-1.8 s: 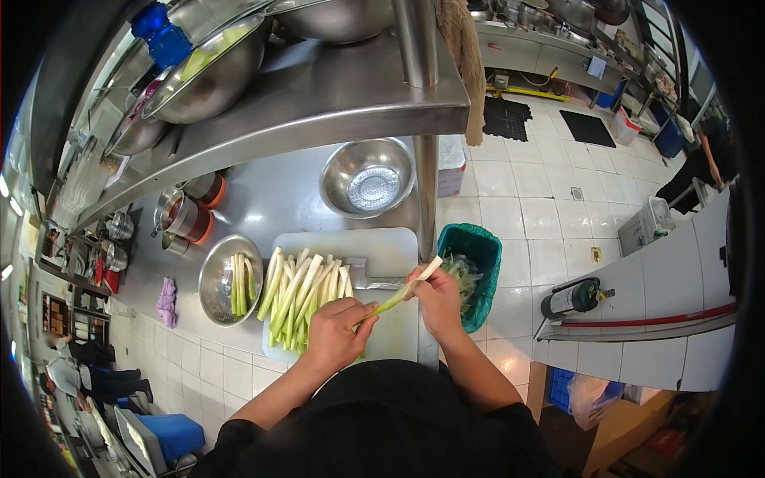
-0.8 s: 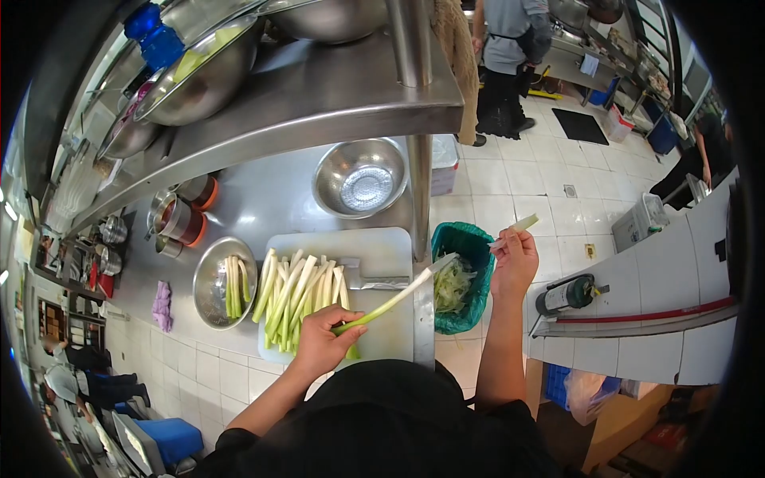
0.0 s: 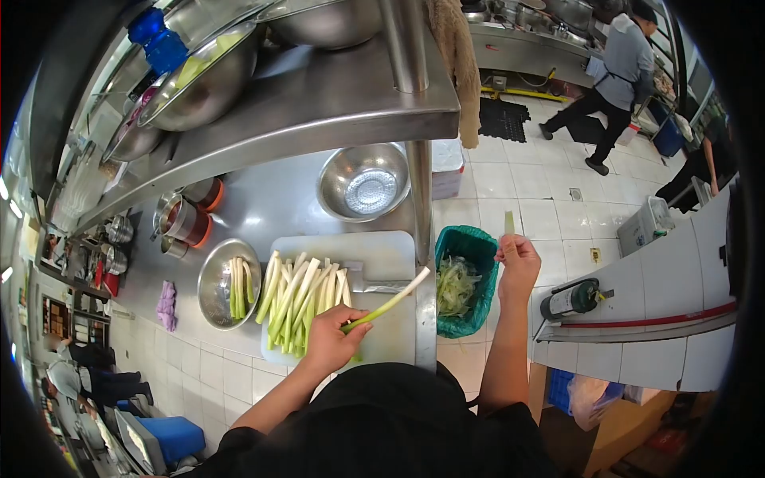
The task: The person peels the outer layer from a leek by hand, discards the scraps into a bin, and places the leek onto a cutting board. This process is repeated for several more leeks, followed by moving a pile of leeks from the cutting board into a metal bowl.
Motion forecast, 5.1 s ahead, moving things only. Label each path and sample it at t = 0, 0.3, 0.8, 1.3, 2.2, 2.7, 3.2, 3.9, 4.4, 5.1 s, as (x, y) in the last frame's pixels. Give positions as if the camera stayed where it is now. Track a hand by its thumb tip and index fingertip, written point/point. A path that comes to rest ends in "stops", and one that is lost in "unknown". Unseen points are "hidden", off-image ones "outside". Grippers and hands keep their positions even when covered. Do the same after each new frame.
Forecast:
leek: (390, 304) (358, 281) (300, 308) hidden hidden hidden hidden hidden hidden hidden
leek: hidden hidden hidden (233, 285) (268, 269) (371, 295) (382, 310) (396, 306) (396, 308) (394, 313)
strip of leek peel: (508, 229) (467, 243) hidden hidden hidden hidden hidden hidden hidden hidden
left hand: (367, 322)/(364, 314) (337, 309)/(334, 302) (298, 323)/(288, 313) (240, 300)/(232, 297) (260, 300)/(277, 300) (355, 339)/(364, 336) (350, 333)/(370, 344) (369, 333)/(381, 336) (373, 339)/(378, 331) (356, 330)/(365, 332)
right hand: (507, 233)/(502, 236) (473, 251)/(476, 251) (455, 271)/(459, 269) (452, 282)/(455, 284) (398, 301)/(398, 295) (379, 286)/(388, 289) (482, 239)/(482, 248) (430, 278)/(426, 252) (428, 275)/(430, 260) (426, 295)/(425, 286)

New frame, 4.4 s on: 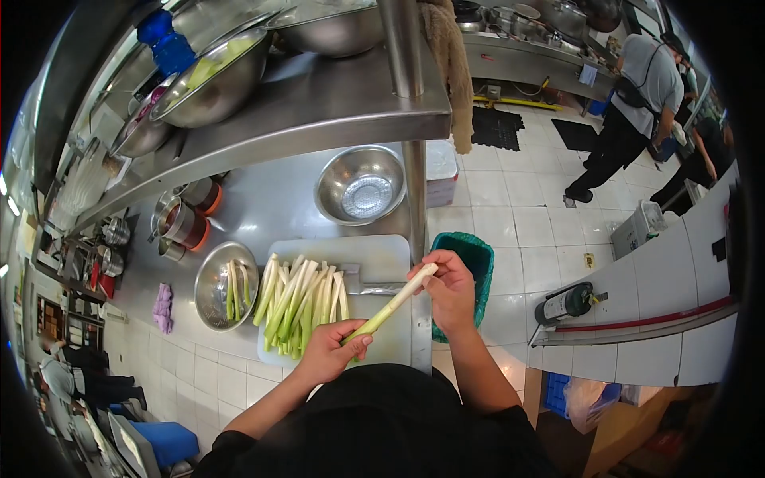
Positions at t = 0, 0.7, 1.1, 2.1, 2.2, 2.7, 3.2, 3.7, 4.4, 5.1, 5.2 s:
leek: (392, 305) (390, 310) (385, 321) (377, 297) (378, 298) (381, 303) (382, 300) (383, 301) (305, 268) (294, 300) (294, 300)
left hand: (370, 336)/(375, 329) (353, 327)/(362, 329) (363, 337)/(363, 324) (352, 320)/(350, 306) (352, 321)/(351, 307) (354, 324)/(354, 312) (354, 322)/(352, 306) (356, 323)/(353, 310) (284, 296)/(287, 288) (331, 336)/(331, 327) (330, 335)/(330, 326)
right hand: (423, 273)/(425, 258) (422, 292)/(420, 284) (421, 285)/(425, 287) (458, 261)/(459, 251) (446, 263)/(447, 252) (437, 274)/(432, 262) (433, 271)/(427, 259) (435, 270)/(427, 258) (456, 263)/(452, 255) (459, 282)/(457, 278) (459, 283)/(457, 279)

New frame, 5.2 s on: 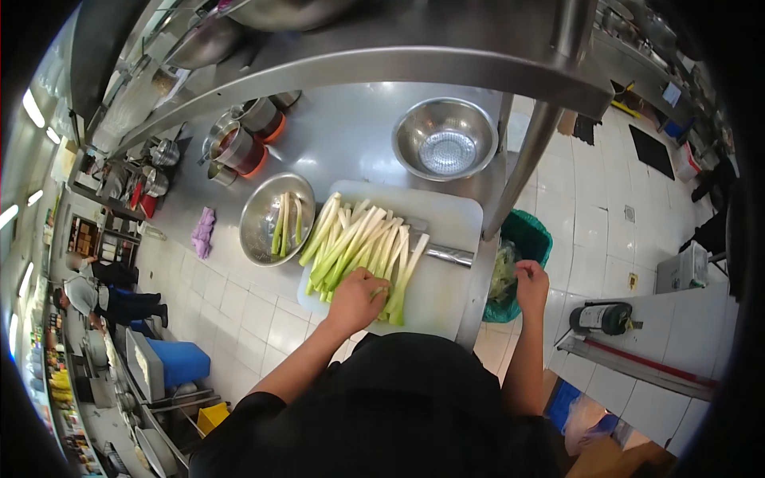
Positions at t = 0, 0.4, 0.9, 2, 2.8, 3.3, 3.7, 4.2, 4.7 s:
leek: hidden hidden (282, 218) (469, 250) (487, 260) (484, 258) (484, 258) (484, 272) (482, 270)
strip of leek peel: hidden hidden hidden hidden hidden hidden hidden (524, 260) (543, 254)
left hand: (382, 292)/(385, 283) (366, 274)/(364, 272) (285, 236)/(271, 234) (444, 273)/(449, 269) (461, 302)/(466, 280) (458, 294)/(465, 283) (465, 294)/(460, 284) (450, 289)/(453, 288) (447, 289)/(456, 295)
right hand: (521, 267)/(519, 263) (506, 265)/(507, 263) (512, 274)/(511, 278) (449, 298)/(460, 281) (478, 282)/(478, 278) (471, 282)/(471, 281) (466, 282)/(469, 276) (535, 254)/(539, 260) (549, 250)/(547, 247)

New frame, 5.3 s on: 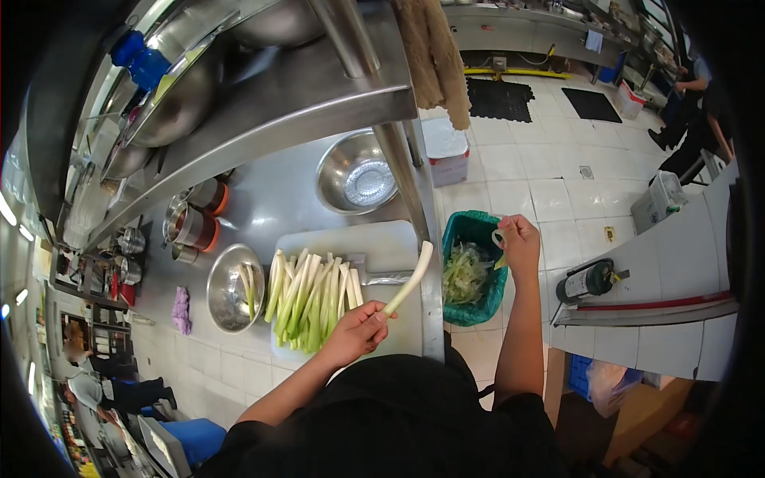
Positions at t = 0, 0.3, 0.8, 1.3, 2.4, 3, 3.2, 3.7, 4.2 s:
leek: (411, 283) (409, 282) (403, 270) (407, 299) (403, 308) (404, 303) (401, 306) (414, 301) (415, 285)
strip of leek peel: (498, 244) (467, 254) hidden hidden hidden hidden hidden hidden hidden
strip of leek peel: hidden hidden hidden hidden hidden hidden (372, 296) (449, 238) (485, 229)
left hand: (383, 312)/(394, 316) (388, 313)/(399, 305) (391, 314)/(387, 285) (391, 314)/(390, 302) (383, 308)/(390, 302) (380, 299)/(376, 287) (383, 299)/(376, 285) (390, 313)/(391, 299) (382, 313)/(385, 300)
right hand: (503, 220)/(497, 224) (469, 252)/(478, 247) (396, 297)/(398, 298) (444, 275)/(449, 274) (398, 298)/(401, 295) (390, 298)/(393, 289) (392, 289)/(398, 286) (448, 241)/(447, 245) (502, 224)/(499, 227)

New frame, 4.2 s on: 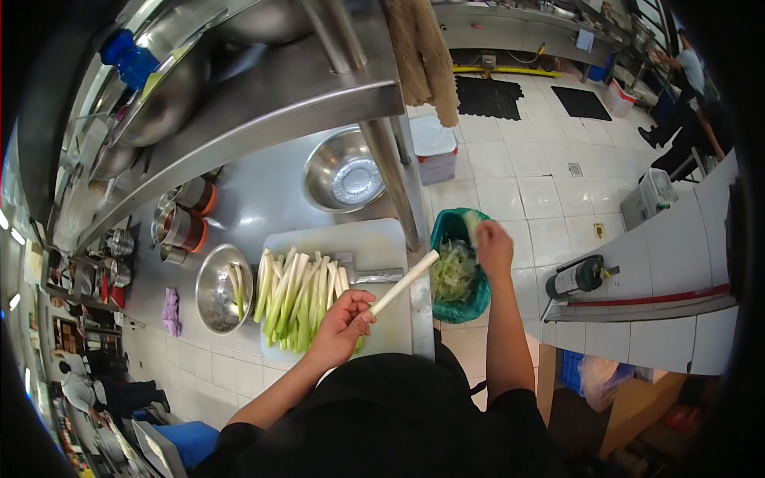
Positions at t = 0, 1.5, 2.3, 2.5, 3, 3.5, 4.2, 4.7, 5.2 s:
leek: (403, 283) (404, 277) (389, 283) (392, 283) (394, 287) (402, 282) (401, 281) (394, 294) (393, 300)
left hand: (370, 312)/(373, 298) (382, 310)/(390, 308) (359, 300)/(379, 312) (360, 300)/(381, 312) (366, 302)/(387, 315) (377, 308)/(393, 316) (377, 311)/(383, 304) (365, 308)/(369, 292) (358, 306)/(366, 293)
right hand: (490, 221)/(488, 224) (415, 268)/(421, 238) (456, 240)/(460, 224) (431, 252)/(428, 226) (424, 252)/(421, 233) (434, 245)/(426, 241) (437, 251)/(432, 242) (437, 263)/(430, 260) (430, 272)/(422, 270)

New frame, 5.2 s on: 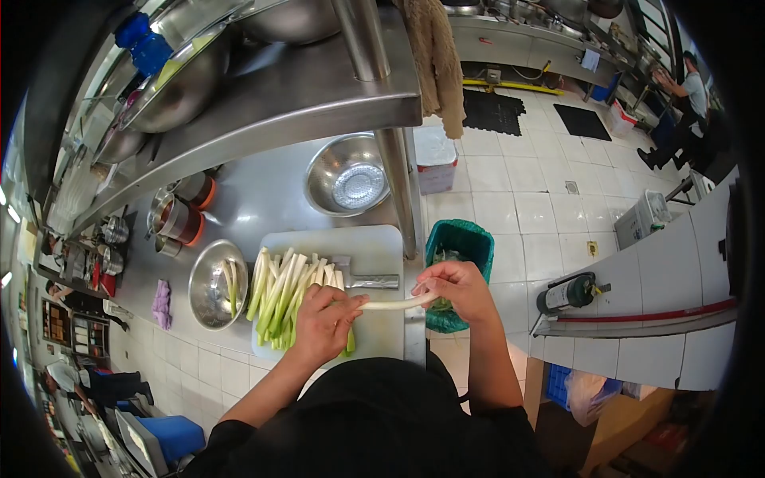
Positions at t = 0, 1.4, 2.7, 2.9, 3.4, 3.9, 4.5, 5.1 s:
leek: (390, 305) (377, 301) (384, 293) (388, 300) (386, 299) (374, 305) (376, 305) (383, 279)
right hand: (427, 279)/(419, 277) (448, 260)/(443, 253) (427, 287)/(428, 280) (425, 287)/(425, 284) (430, 292)/(431, 275) (414, 296)/(414, 290) (408, 299)/(409, 293) (414, 283)/(413, 280)

